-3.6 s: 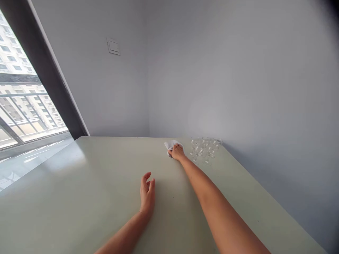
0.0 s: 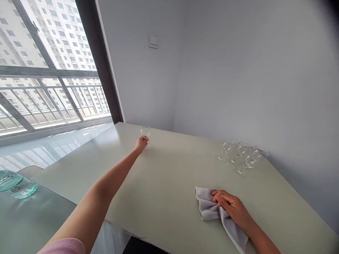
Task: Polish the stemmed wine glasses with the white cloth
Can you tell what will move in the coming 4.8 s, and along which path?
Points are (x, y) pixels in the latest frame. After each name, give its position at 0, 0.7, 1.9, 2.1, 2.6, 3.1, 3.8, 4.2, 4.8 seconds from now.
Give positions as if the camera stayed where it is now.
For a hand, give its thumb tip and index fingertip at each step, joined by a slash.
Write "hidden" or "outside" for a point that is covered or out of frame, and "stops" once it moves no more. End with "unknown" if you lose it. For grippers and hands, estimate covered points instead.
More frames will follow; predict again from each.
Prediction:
clear stemmed wine glass: hidden hidden (170, 149) (143, 144) (139, 141) stops
clear stemmed wine glass: hidden hidden hidden hidden (244, 165) (232, 159) (139, 154) (132, 151) (131, 152)
clear stemmed wine glass: hidden hidden hidden hidden hidden (241, 154) (241, 154) (240, 154) (222, 152)
left hand: (148, 140)/(148, 138) (148, 143)/(145, 140) (173, 152)/(173, 151) (146, 148)/(146, 147) (143, 146)/(143, 144) (147, 159)/(148, 154) (144, 159)/(144, 158) (137, 155)/(136, 154) (121, 160)/(118, 155)
right hand: (218, 196)/(221, 208) (218, 195)/(219, 206) (216, 197)/(217, 207) (216, 199)/(219, 209) (244, 175)/(249, 173) (221, 165)/(222, 164) (190, 167)/(192, 156) (226, 167)/(228, 162) (214, 157)/(216, 155)

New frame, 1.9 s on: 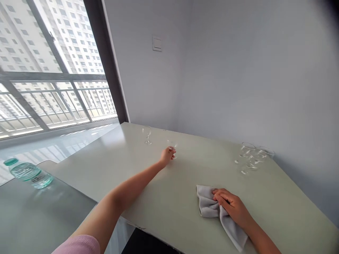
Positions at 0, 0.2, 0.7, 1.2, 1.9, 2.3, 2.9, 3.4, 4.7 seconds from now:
clear stemmed wine glass: (172, 147) (146, 142) (143, 140) stops
clear stemmed wine glass: hidden hidden (247, 165) (235, 158) (143, 152) (136, 149) stops
clear stemmed wine glass: hidden hidden hidden (243, 154) (243, 154) (243, 154) (224, 151) (150, 166) (127, 155)
clear stemmed wine glass: hidden hidden hidden (260, 158) (260, 158) (260, 158) (260, 158) (260, 158) (251, 158)
left hand: (175, 151)/(176, 150) (150, 146)/(150, 146) (147, 144)/(146, 143) (150, 157)/(151, 152) (148, 156)/(147, 155) (141, 152)/(140, 152) (126, 157)/(123, 152) (157, 173)/(159, 171) (132, 163)/(132, 161)
right hand: (217, 195)/(218, 204) (216, 197)/(219, 206) (247, 175)/(253, 174) (223, 164)/(225, 163) (192, 165)/(194, 154) (228, 166)/(231, 162) (216, 157)/(219, 155) (155, 180)/(154, 167) (239, 159)/(244, 160)

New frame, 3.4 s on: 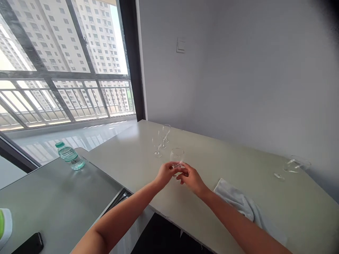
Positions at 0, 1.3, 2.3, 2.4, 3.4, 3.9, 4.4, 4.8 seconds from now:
clear stemmed wine glass: (177, 160) (150, 149) stops
clear stemmed wine glass: (291, 167) (281, 166) (152, 172) (152, 172) hidden hidden hidden (146, 170)
left hand: (181, 168)/(182, 167) (154, 157)/(153, 155) (159, 171)/(158, 167) (156, 170)/(155, 167) unknown
right hand: (180, 174)/(177, 163) (265, 166)/(271, 167) (155, 175)/(152, 170) (155, 177)/(152, 170) unknown

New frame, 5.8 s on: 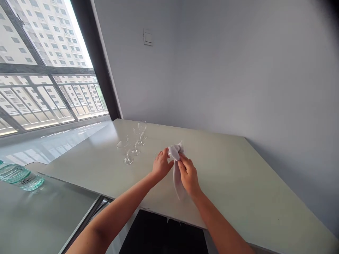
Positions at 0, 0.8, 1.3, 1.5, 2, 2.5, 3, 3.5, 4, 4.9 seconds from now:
white cloth: (176, 164) (178, 167) (181, 163) (178, 162) (182, 164) (184, 158) (195, 143) (189, 143) (180, 155) (177, 149)
clear stemmed wine glass: (172, 152) (171, 151) (175, 150) (173, 146) (177, 148) (181, 153) (180, 146) (185, 148) (178, 143) (158, 146)
left hand: (171, 160)/(170, 151) (171, 155)/(177, 147) (176, 156)/(179, 147) (174, 152)/(179, 144) (177, 154)/(179, 148) (176, 156)/(174, 156) (172, 154)/(171, 159) (178, 155)/(180, 153) (176, 147)/(179, 144) unknown
right hand: (182, 161)/(179, 155) (179, 155)/(177, 156) (179, 157)/(178, 158) (183, 150)/(179, 150) (185, 152)/(181, 155) (184, 163)/(181, 164) (186, 160)/(183, 150) (196, 139)/(194, 141) (179, 151)/(176, 152) (171, 159)/(173, 147)

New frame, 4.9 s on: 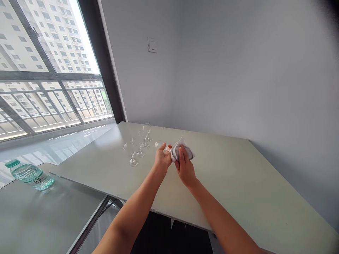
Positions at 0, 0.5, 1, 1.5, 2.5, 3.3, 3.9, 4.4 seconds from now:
white cloth: (181, 151) (176, 171) (176, 171) (176, 171) (176, 171) (173, 167) (191, 156) (180, 170)
clear stemmed wine glass: (130, 153) (130, 153) (130, 153) (130, 153) (130, 153) (131, 154) (172, 155) (177, 161)
clear stemmed wine glass: (164, 147) (161, 142) (203, 143) (229, 141) (249, 146) stops
right hand: (175, 161)/(177, 148) (176, 161)/(175, 162) (199, 149)/(198, 150) (225, 147)/(225, 149) (243, 156)/(247, 159) (174, 175)/(172, 177) (197, 151)/(192, 151) (179, 168)/(177, 170)

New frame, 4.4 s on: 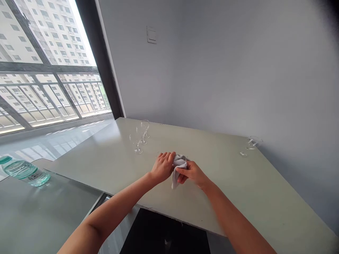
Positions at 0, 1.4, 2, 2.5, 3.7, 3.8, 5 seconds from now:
white cloth: (179, 169) (201, 157) (190, 153) (188, 156) (194, 155) (195, 158) (177, 173)
clear stemmed wine glass: (175, 160) (173, 154) (184, 156) (191, 147) (183, 146) (182, 146) (237, 144)
left hand: (173, 165)/(177, 156) (168, 158)/(167, 162) (180, 162)/(181, 152) (184, 156)/(186, 147) (182, 142)/(184, 146) (180, 141)/(182, 144) (181, 162)/(181, 154)
right hand: (177, 168)/(175, 169) (203, 162)/(201, 164) (200, 144)/(197, 149) (190, 152)/(185, 152) (193, 165)/(193, 159) (195, 160)/(196, 156) (230, 148)/(228, 150)

